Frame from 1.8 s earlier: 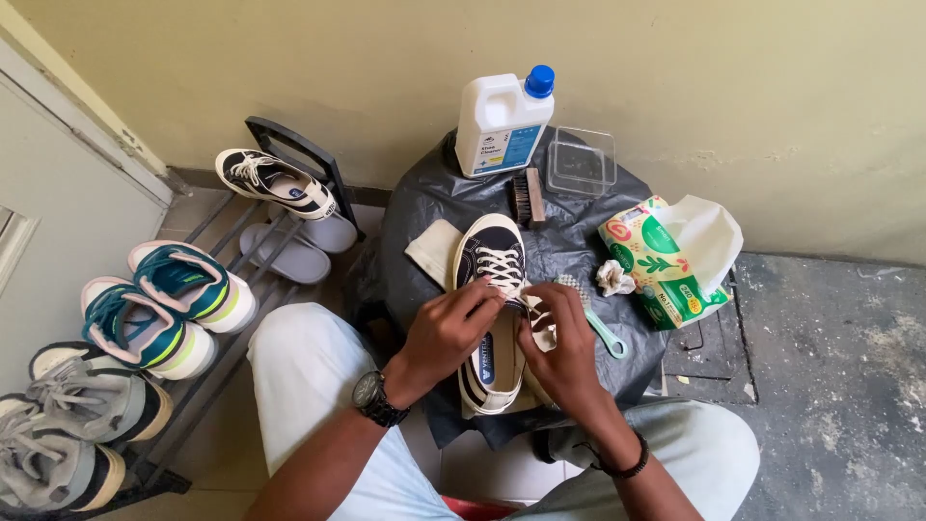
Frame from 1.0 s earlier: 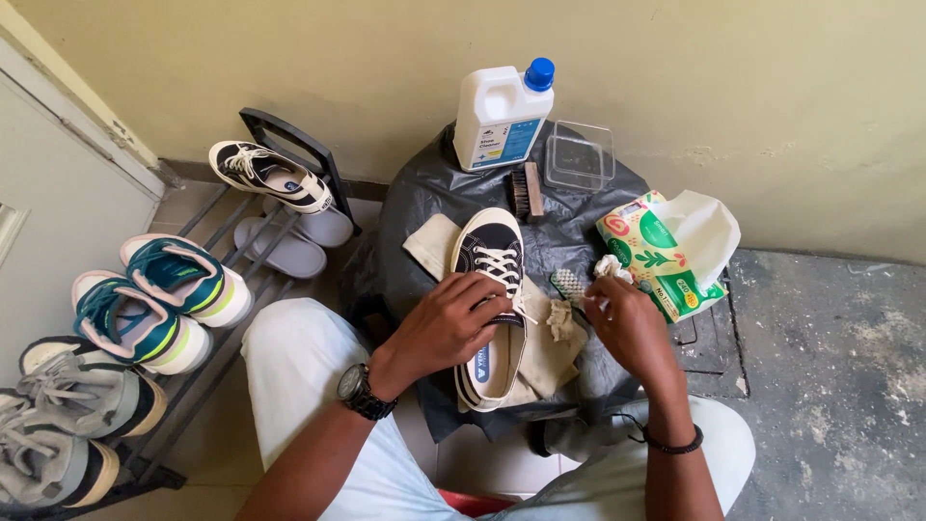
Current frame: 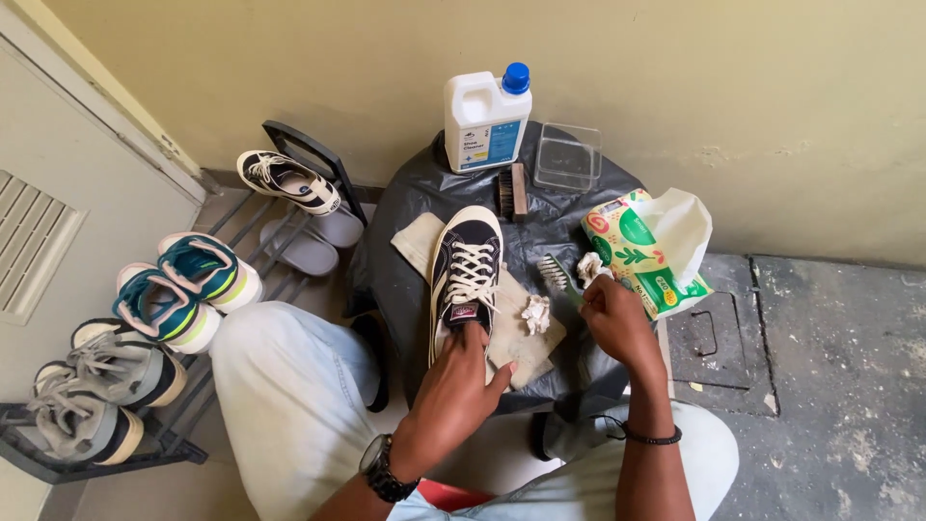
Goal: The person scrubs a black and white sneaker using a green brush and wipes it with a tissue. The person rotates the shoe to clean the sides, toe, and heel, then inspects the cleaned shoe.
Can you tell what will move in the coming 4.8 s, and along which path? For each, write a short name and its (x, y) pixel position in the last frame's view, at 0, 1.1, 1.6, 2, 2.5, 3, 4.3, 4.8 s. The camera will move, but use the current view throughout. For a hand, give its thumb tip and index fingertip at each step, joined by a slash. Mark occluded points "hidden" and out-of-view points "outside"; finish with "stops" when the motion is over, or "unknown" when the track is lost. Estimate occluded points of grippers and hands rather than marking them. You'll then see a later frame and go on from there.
black and white sneaker: (466, 289) (444, 284) (428, 275) (430, 277) (441, 287) (418, 279) (405, 279) (399, 277)
green brush: (569, 288) (554, 172) (494, 140) (497, 137) (524, 151) (526, 169) (497, 173) (496, 175)
left hand: (510, 368)/(486, 349) (474, 318)/(478, 276) (438, 325)/(457, 314) (447, 328)/(468, 323) (479, 352)/(503, 316) (428, 318)/(436, 263) (387, 285)/(378, 275) (390, 295)/(391, 266)
right hand: (587, 312)/(588, 308) (603, 201)/(605, 201) (594, 173)/(578, 166) (593, 160)/(586, 162) (611, 167)/(613, 169) (607, 206)/(601, 186) (601, 214)/(588, 191) (600, 215)/(589, 199)

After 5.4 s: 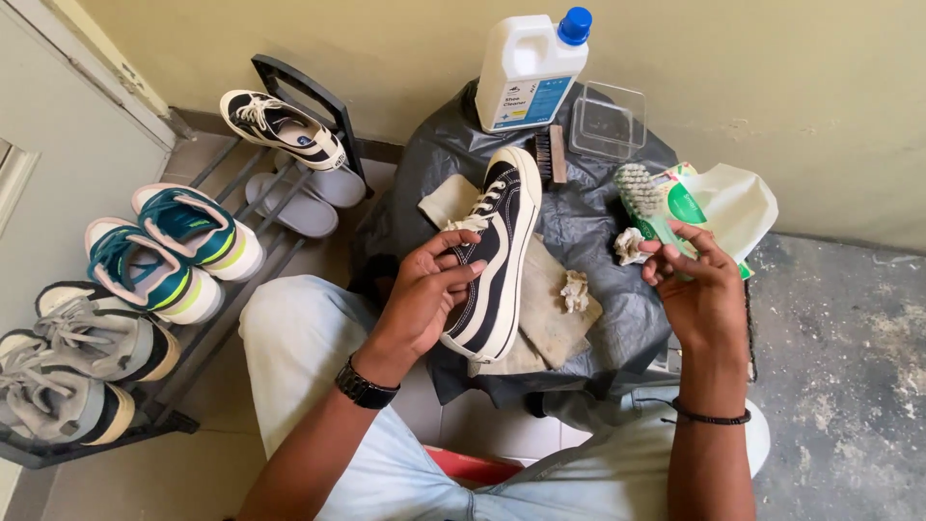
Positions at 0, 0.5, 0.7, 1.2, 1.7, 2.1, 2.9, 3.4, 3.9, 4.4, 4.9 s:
green brush: (655, 220) (574, 339) (562, 349) (542, 354) (544, 337) (547, 318) (548, 301) (534, 348) (528, 337) (521, 363) (541, 341)
left hand: (485, 265)/(480, 233) (483, 277)/(484, 248) (477, 278)/(479, 250) (469, 278)/(468, 248) (469, 278)/(469, 249) (468, 277)/(467, 247) (467, 276)/(467, 245) stops
right hand: (667, 250)/(668, 224) (587, 355)/(579, 326) (572, 364)/(567, 333) (546, 359)/(537, 342) (548, 338)/(545, 325) (552, 322)/(551, 313) (548, 305)/(551, 297) (534, 354)/(531, 340) (528, 343)/(528, 330) (532, 362)/(527, 360) (541, 343)/(540, 333)

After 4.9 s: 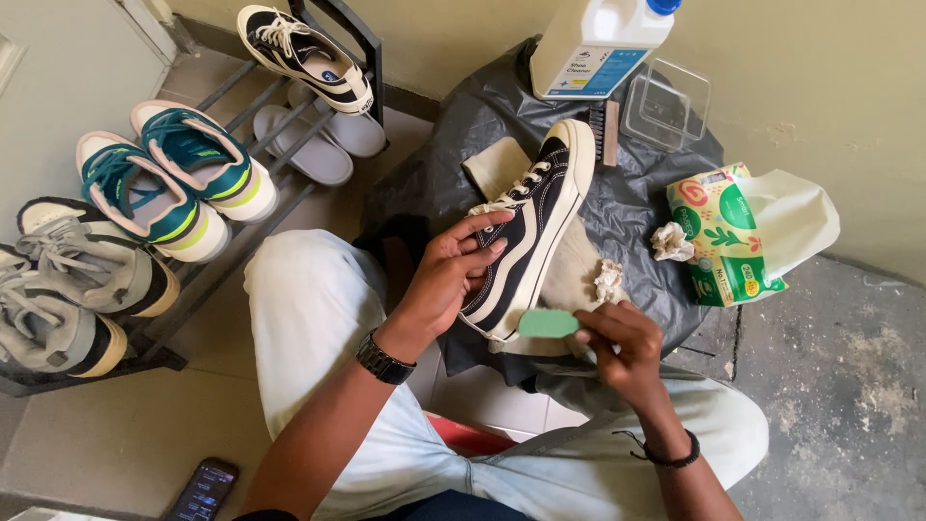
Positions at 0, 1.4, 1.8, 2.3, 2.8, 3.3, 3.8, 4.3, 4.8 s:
green brush: (572, 326) (590, 249) (610, 237) (612, 225) (621, 218) (617, 221) (616, 222) (601, 244) (612, 208)
right hand: (572, 328)/(572, 317) (583, 257)/(586, 246) (602, 244)/(607, 234) (603, 232)/(604, 222) (617, 223)/(622, 211) (612, 226)/(614, 215) (611, 229)/(612, 219) (599, 249)/(595, 239) (608, 218)/(609, 208)

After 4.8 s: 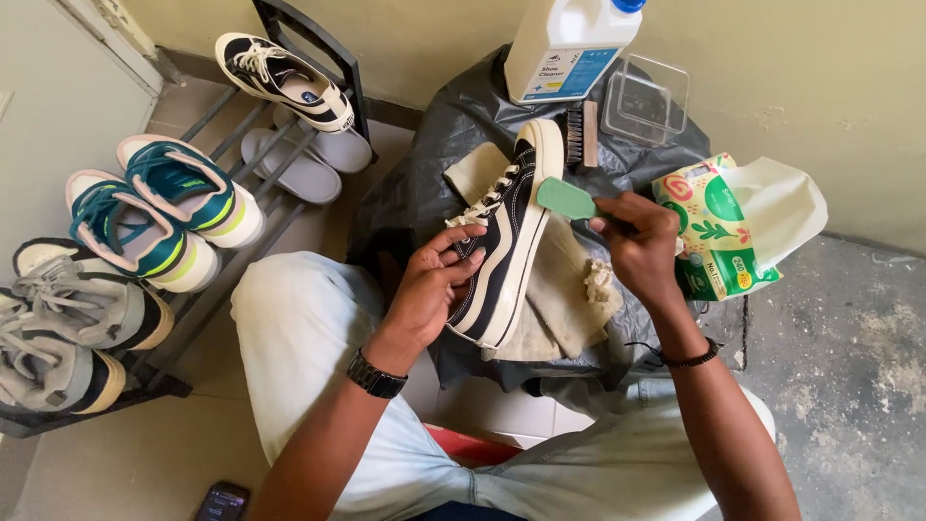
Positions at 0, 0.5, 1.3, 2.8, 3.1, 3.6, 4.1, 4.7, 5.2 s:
green brush: (587, 208) (546, 335) (642, 252) (628, 266) stops
crumpled white tissue: (599, 281) (599, 281) (599, 281) (537, 193) (531, 209) (516, 256) (504, 302) (486, 355) (541, 351)
right hand: (588, 217)/(588, 208) (548, 337)/(542, 328) (646, 274)/(656, 263) (541, 201)/(529, 191) (532, 216)/(522, 208) (520, 267)/(512, 251) (508, 317)/(496, 303) (484, 380)/(478, 362) (552, 353)/(545, 324)

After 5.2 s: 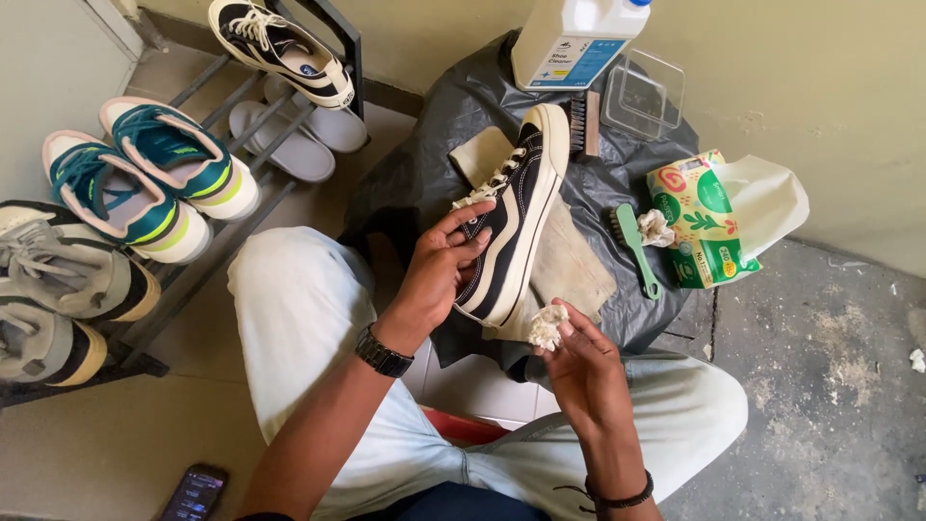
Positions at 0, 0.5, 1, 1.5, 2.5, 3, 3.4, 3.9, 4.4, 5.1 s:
black and white sneaker: (511, 217) (513, 215) (513, 214) (512, 214) (512, 214) (513, 217) (512, 217) (511, 219) (542, 229) (700, 246)
crumpled white tissue: (547, 327) (612, 256) (564, 178) (540, 232) (531, 222) (512, 287) (524, 250) (491, 330) (630, 273) hidden
left hand: (490, 241)/(493, 204) (493, 234)/(492, 200) (492, 232)/(491, 199) (490, 233)/(490, 202) (490, 233)/(488, 202) (492, 235)/(490, 201) (492, 235)/(491, 200) (491, 243)/(495, 202) (518, 263)/(519, 231) (597, 277)/(622, 264)
right hand: (560, 329)/(551, 302) (604, 264)/(622, 246) (569, 188)/(576, 166) (540, 237)/(538, 225) (542, 227)/(530, 216) (517, 300)/(507, 289) (530, 256)/(523, 239) (493, 352)/(489, 335) (637, 276)/(633, 253) (789, 204)/(781, 171)

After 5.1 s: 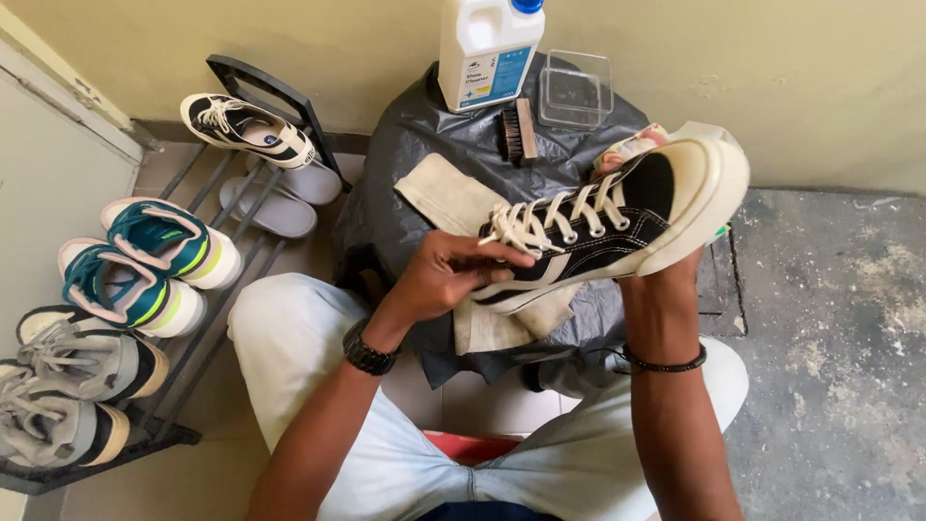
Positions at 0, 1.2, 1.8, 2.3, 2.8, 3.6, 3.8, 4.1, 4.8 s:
black and white sneaker: (600, 224) (555, 279) (476, 281) (509, 229) (548, 172) (508, 142) (513, 143) (509, 159) (480, 198)
green brush: (592, 232) (592, 232) (592, 232) (595, 234) (643, 149) (603, 73) (605, 76) (650, 100) (595, 326)
crumpled white tissue: hidden (624, 267) (589, 236) (557, 259) stops
left hand: (512, 273)/(528, 257) (566, 385)/(573, 352) (420, 373)/(433, 338) (448, 277)/(462, 238) (518, 179)/(540, 167) (457, 139)/(485, 134) (460, 138)/(491, 129) (460, 147)/(494, 140) (420, 162)/(464, 152)
right hand: (675, 166)/(663, 137) (637, 278)/(639, 258) (597, 243)/(593, 225) (607, 263)/(617, 249) (656, 178)/(653, 154) (623, 84)/(613, 78) (627, 86)/(616, 79) (660, 132)/(647, 105) (597, 347)/(595, 327)

